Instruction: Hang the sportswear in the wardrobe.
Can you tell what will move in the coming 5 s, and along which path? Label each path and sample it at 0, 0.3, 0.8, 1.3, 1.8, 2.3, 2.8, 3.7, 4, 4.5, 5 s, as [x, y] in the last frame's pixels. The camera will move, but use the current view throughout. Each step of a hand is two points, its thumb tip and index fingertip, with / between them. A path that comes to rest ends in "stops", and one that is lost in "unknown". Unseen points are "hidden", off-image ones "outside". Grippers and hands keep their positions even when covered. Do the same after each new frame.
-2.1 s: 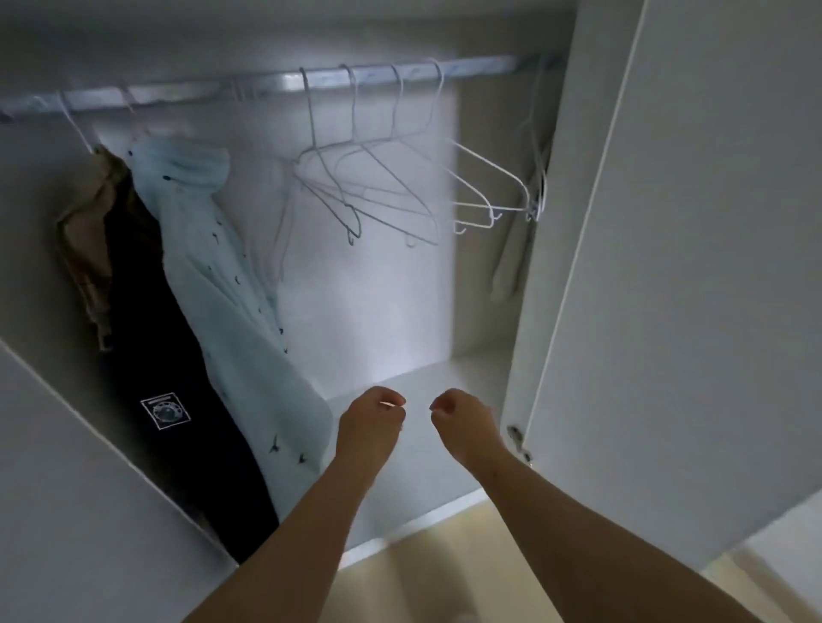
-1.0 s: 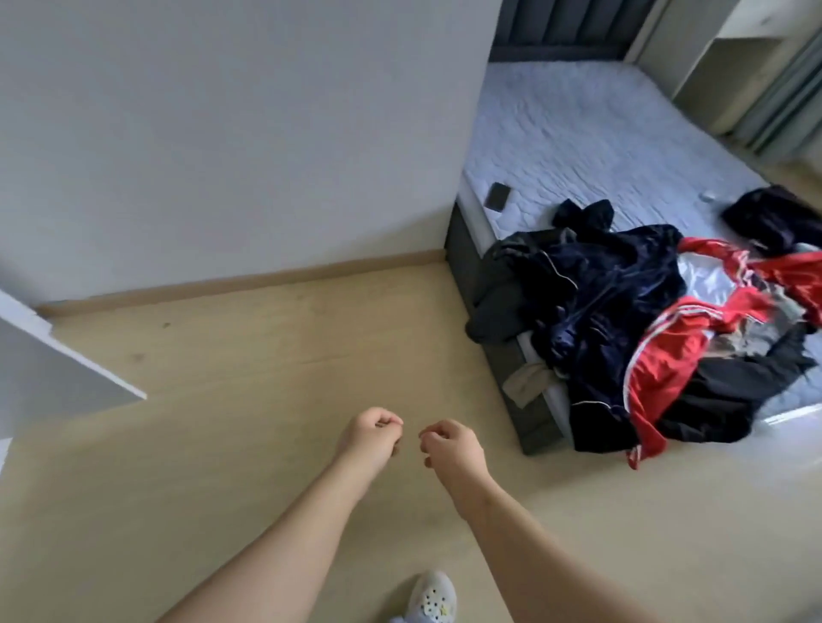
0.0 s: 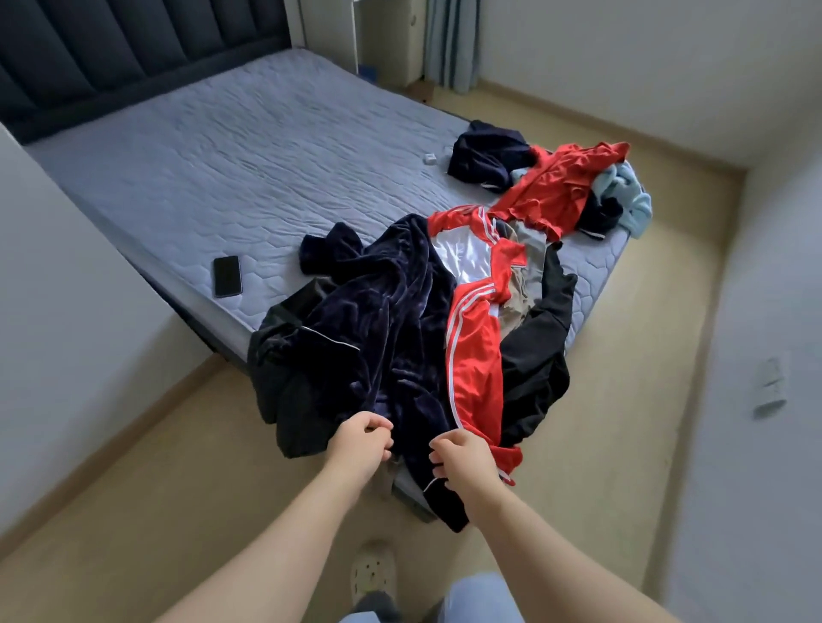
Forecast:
red and white track jacket: [473, 289] [473, 289] [473, 289] [474, 286] [475, 297] [443, 318] [417, 314] [413, 189] [399, 77] [212, 447] hidden
left hand: [377, 430]/[392, 427] [413, 370]/[428, 367] [467, 320]/[476, 317] [485, 307]/[466, 287] [478, 302]/[489, 290] [450, 341]/[425, 321] [405, 311]/[409, 301] outside outside unknown
right hand: [439, 444]/[426, 445] [470, 384]/[463, 384] [523, 323]/[518, 323] [517, 321]/[514, 321] [501, 274]/[501, 284] [447, 321]/[443, 317] [436, 315]/[436, 273] [417, 27]/[444, 24] outside unknown

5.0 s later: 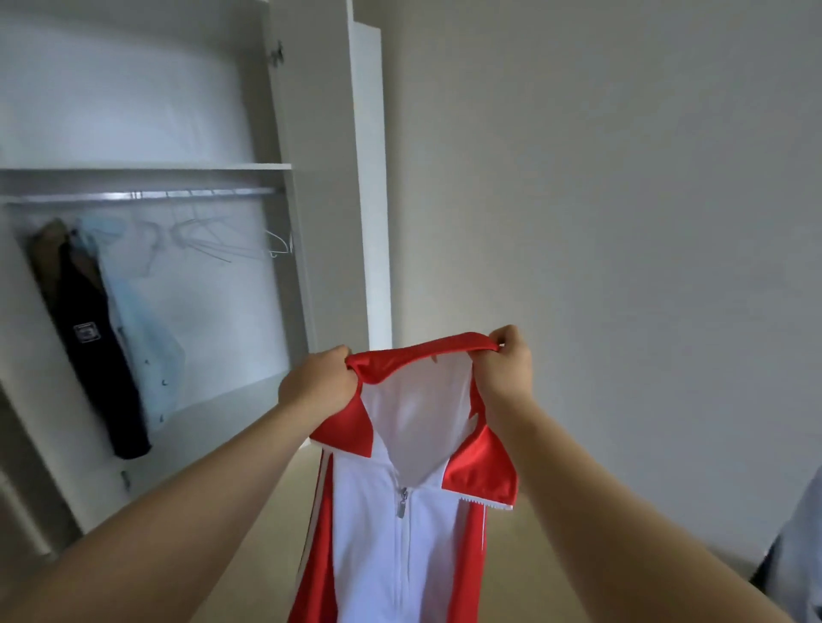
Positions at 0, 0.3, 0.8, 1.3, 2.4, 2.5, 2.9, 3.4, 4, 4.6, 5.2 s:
red and white track jacket: [401, 501] [329, 459] [292, 345] [240, 336] [189, 290] [190, 289] [152, 284] [118, 277] [126, 274] [163, 286] [171, 305]
white wire hanger: hidden hidden hidden hidden hidden hidden hidden [144, 237] [143, 228] [196, 256] [216, 265]
bunch of white wire hangers: hidden hidden hidden [141, 245] [141, 245] [141, 245] [141, 245] [149, 239] [157, 223] stops
left hand: [339, 369]/[346, 374] [275, 376]/[288, 373] [246, 281]/[264, 294] [194, 272]/[198, 267] [129, 252]/[134, 253] [126, 254]/[127, 255] [111, 240]/[112, 242] [87, 239]/[89, 239] [92, 239]/[92, 239] [124, 248]/[130, 247] [129, 255]/[124, 260]
right hand: [478, 347]/[484, 347] [368, 333]/[370, 337] [303, 274]/[291, 293] [262, 301]/[254, 296] [180, 264]/[180, 266] [175, 266]/[176, 267] [155, 242]/[151, 247] [145, 244]/[141, 227] [151, 231]/[144, 222] [182, 255]/[194, 255] [215, 252]/[221, 257]

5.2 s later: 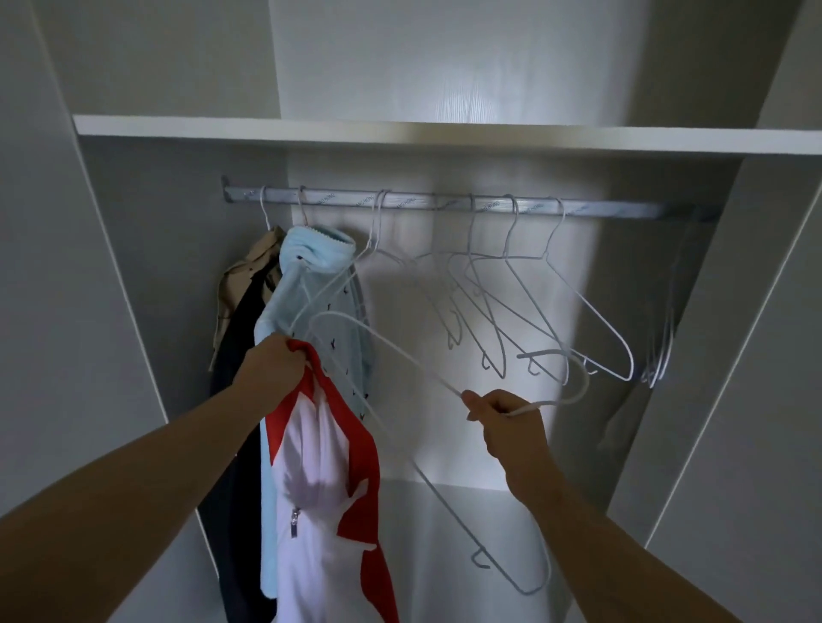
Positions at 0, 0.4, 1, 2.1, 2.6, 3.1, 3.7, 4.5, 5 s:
red and white track jacket: [324, 488] [320, 476] [319, 463] [371, 465] [337, 431] [319, 435] [323, 438] [342, 411] [315, 412]
white wire hanger: [450, 437] [447, 439] [439, 432] [466, 380] [435, 294] [408, 298] [336, 315] [315, 299] [279, 314]
left hand: [293, 344]/[290, 346] [299, 334]/[305, 340] [312, 326]/[320, 335] [408, 339]/[386, 343] [361, 259]/[358, 263] [339, 264]/[339, 270] [254, 296]/[245, 295] [257, 259]/[267, 273] [226, 274]/[222, 290]
right hand: [463, 390]/[471, 417] [470, 397]/[489, 428] [451, 390]/[474, 417] [452, 337]/[464, 337] [407, 390]/[434, 368] [406, 428]/[397, 417] [473, 346]/[453, 356] [424, 392]/[421, 373] [438, 358]/[428, 363]

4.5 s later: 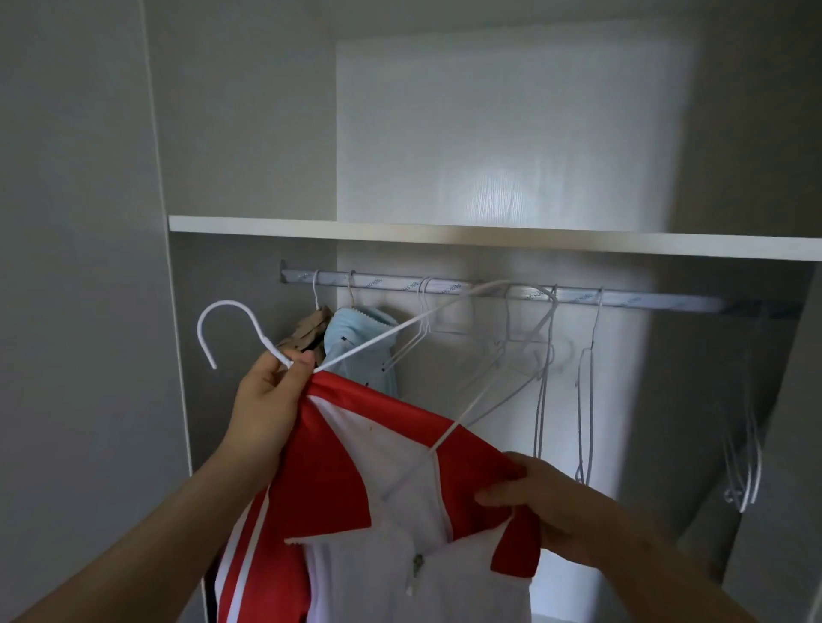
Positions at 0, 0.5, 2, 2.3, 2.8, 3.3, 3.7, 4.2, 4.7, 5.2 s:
red and white track jacket: [379, 520] [350, 521] [357, 533] [360, 528] [372, 540] [392, 553] [411, 568] [424, 573] [411, 594] outside
white wire hanger: [360, 392] [323, 407] [300, 451] [303, 450] [335, 472] [345, 433] [412, 448] [437, 450] [417, 452] [375, 486]
left hand: [307, 349]/[316, 364] [277, 363]/[272, 381] [263, 419]/[265, 423] [259, 414]/[260, 419] [320, 444]/[318, 442] [342, 410]/[340, 412] [422, 437]/[416, 432] [387, 446]/[381, 450] [386, 453]/[385, 453] [412, 506]/[415, 516]
right hand: [469, 503]/[464, 477] [485, 463]/[473, 467] [512, 468]/[498, 472] [497, 493]/[494, 481] [525, 460]/[516, 444] [483, 423]/[482, 437] [435, 424]/[454, 478] [480, 429]/[496, 482] [498, 449]/[519, 495] [453, 528]/[460, 539]

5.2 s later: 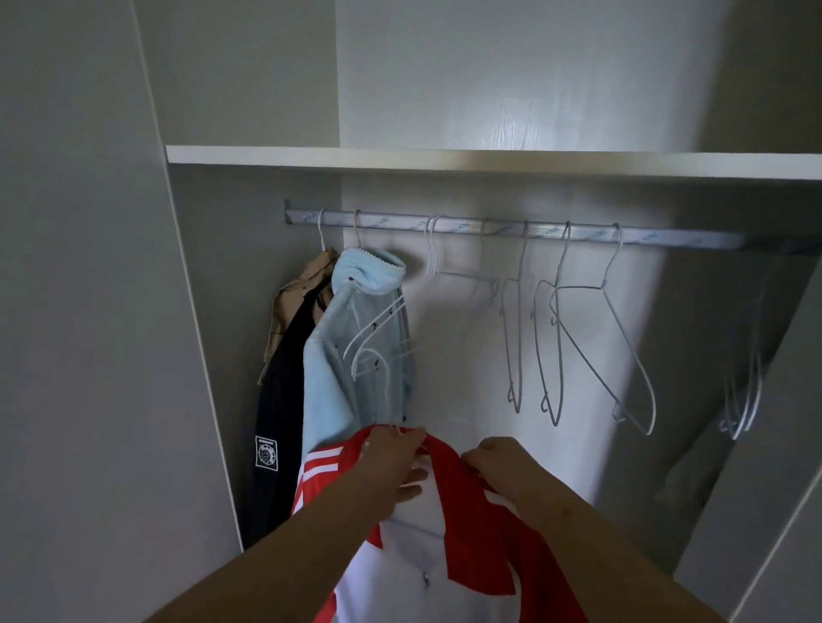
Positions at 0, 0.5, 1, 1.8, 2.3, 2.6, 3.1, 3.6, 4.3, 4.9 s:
red and white track jacket: [424, 540] [354, 571] [306, 581] [318, 489] [331, 478] [354, 457] [391, 431] [404, 370] [396, 388] [384, 423]
white wire hanger: [388, 417] [341, 443] [321, 429] [287, 344] [320, 347] [370, 317] [399, 277] [399, 225] [388, 252] [384, 259]
bunch of white wire hangers: [417, 302] [417, 302] [417, 302] [399, 300] [416, 310] [454, 322] [512, 323] [482, 318] stops
left hand: [424, 436]/[427, 444] [344, 497]/[348, 483] [314, 450]/[321, 457] [297, 372]/[298, 381] [324, 365]/[328, 372] [368, 340]/[359, 350] [401, 296]/[405, 297] [403, 240]/[407, 248] [395, 274]/[392, 278] [428, 371]/[431, 368]
right hand: [463, 455]/[469, 463] [454, 456]/[453, 475] [417, 458]/[415, 467] [362, 322]/[392, 328] [401, 327]/[393, 332] [463, 335]/[454, 341] [514, 329]/[517, 332] [466, 261]/[460, 261] [424, 297]/[418, 294] [444, 402]/[441, 401]

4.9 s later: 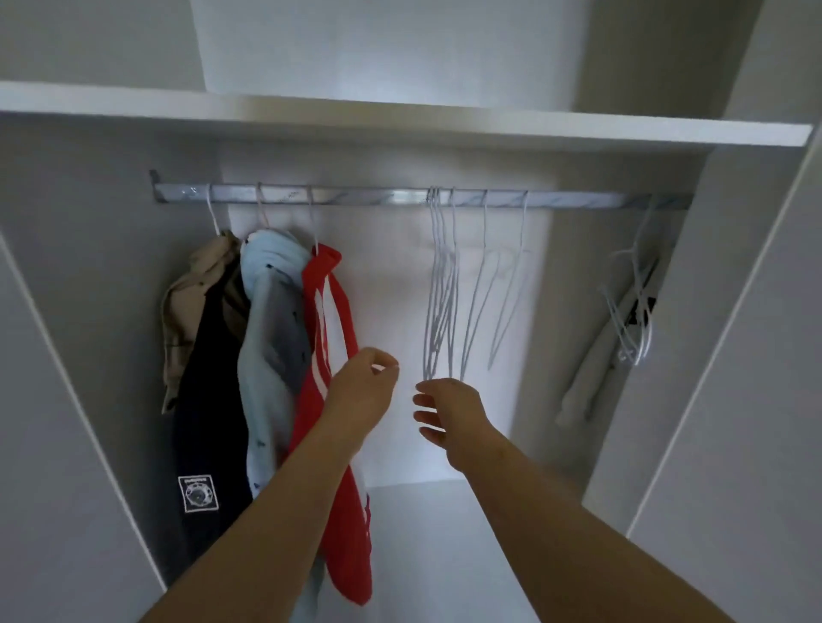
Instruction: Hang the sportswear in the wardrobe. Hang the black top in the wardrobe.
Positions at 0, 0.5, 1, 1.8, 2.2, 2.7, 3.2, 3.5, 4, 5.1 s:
left hand: [395, 360]/[397, 357] outside unknown
right hand: [418, 390]/[416, 389] outside unknown

